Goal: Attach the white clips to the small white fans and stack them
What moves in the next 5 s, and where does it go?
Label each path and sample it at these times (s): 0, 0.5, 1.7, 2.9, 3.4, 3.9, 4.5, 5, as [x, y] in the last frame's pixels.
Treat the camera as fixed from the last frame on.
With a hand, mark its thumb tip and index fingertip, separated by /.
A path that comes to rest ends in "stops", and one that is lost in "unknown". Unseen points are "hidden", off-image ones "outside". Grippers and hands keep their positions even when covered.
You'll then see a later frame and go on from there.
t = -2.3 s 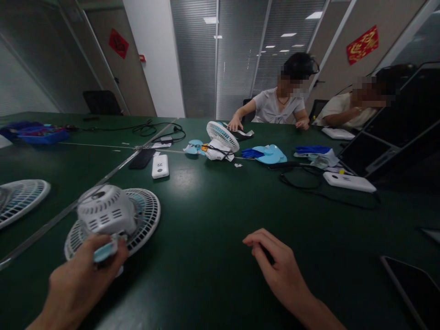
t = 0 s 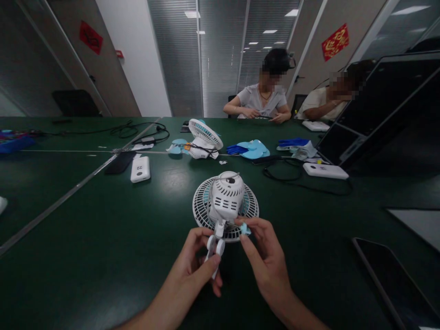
white plastic fan clip: [214, 253] [211, 237] [211, 237] [211, 237] [210, 237] [210, 236] [210, 237] [205, 231]
light blue screw knob: [245, 229] [241, 234] [224, 233] [224, 234] [224, 233] [223, 232] [224, 234] [216, 231]
left hand: [220, 255]/[214, 241] [219, 235]/[213, 229] [211, 254]/[215, 224] [210, 254]/[212, 224] [210, 254]/[212, 224] [207, 253]/[210, 224] [210, 253]/[212, 225] [201, 246]/[205, 219]
right hand: [243, 236]/[244, 224] [240, 241]/[239, 228] [227, 239]/[220, 233] [227, 239]/[224, 230] [230, 239]/[224, 234] [231, 239]/[223, 232] [232, 238]/[223, 230] [233, 227]/[235, 247]

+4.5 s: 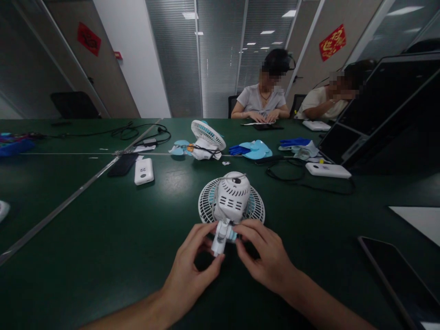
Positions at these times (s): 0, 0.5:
left hand: [220, 255]/[221, 227] [211, 248]/[214, 221]
right hand: [242, 239]/[233, 231] [242, 229]/[245, 248]

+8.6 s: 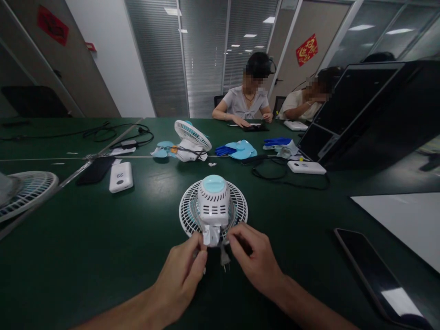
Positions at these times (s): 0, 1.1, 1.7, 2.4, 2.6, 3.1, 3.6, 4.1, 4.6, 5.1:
white plastic fan clip: hidden [222, 262] [222, 265] [216, 252] [216, 250] [213, 247] [211, 254] [218, 263] [213, 281] [226, 296]
white screw knob: hidden [189, 233] [193, 240] [198, 247] [190, 253] [202, 270] [215, 287] [250, 233] [237, 238] [235, 240]
left hand: [208, 247]/[208, 260] [190, 235]/[190, 228] [200, 236]/[208, 243] [200, 250]/[206, 242] [202, 249]/[200, 243] [209, 282]/[190, 272] [221, 311]/[210, 286] [228, 311]/[233, 267] [200, 296]/[213, 261] [211, 323]/[234, 291]
right hand: [231, 238]/[228, 246] [232, 273]/[227, 257] [232, 278]/[220, 272] [222, 271]/[210, 258] [226, 275]/[219, 253] [223, 270]/[214, 246] [222, 292]/[212, 274] [244, 235]/[245, 227] [236, 242]/[233, 233] [234, 245]/[230, 236]

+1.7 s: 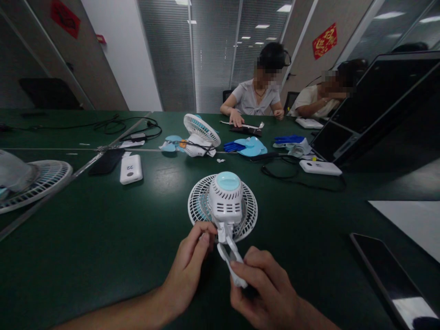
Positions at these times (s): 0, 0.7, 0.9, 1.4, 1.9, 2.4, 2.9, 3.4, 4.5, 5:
white plastic fan clip: [233, 263] [226, 250] [227, 248] [223, 244] [223, 251] [226, 259] [221, 277] [234, 293] [207, 254] [209, 245]
white screw knob: [203, 236] [208, 243] [200, 249] [214, 268] [228, 286] [262, 232] [248, 237] [246, 239] [242, 245] [232, 239]
left hand: [210, 232]/[217, 239] [210, 246]/[216, 239] [211, 246]/[210, 239] [220, 280]/[204, 270] [233, 310]/[225, 286] [236, 308]/[242, 265] [208, 291]/[220, 258] [219, 318]/[243, 289] [220, 266]/[208, 243] [214, 259]/[209, 240]
right hand: [243, 277]/[231, 270] [232, 269]/[220, 255] [236, 273]/[230, 251] [234, 268]/[225, 243] [235, 291]/[224, 272] [255, 234]/[256, 226] [247, 241]/[244, 231] [244, 244]/[241, 234] [240, 249]/[240, 241] [233, 243]/[231, 232]

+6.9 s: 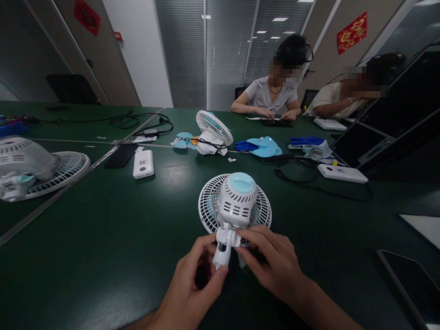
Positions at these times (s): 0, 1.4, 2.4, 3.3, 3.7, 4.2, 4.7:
right hand: [242, 247]/[237, 239] [251, 255]/[236, 245] [249, 250]/[238, 250] [249, 248]/[236, 235] [247, 257]/[232, 243] [247, 246]/[237, 239] [245, 259]/[231, 254]

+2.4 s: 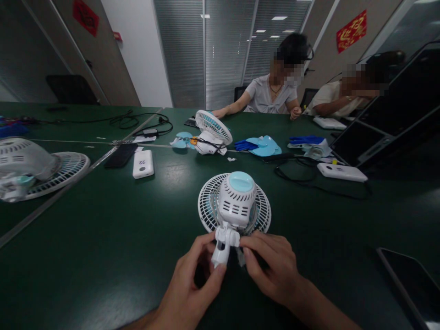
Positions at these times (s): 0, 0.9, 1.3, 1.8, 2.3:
right hand: [248, 248]/[238, 248] [248, 246]/[236, 234] [246, 256]/[231, 241] [246, 244]/[236, 238] [244, 258]/[230, 252]

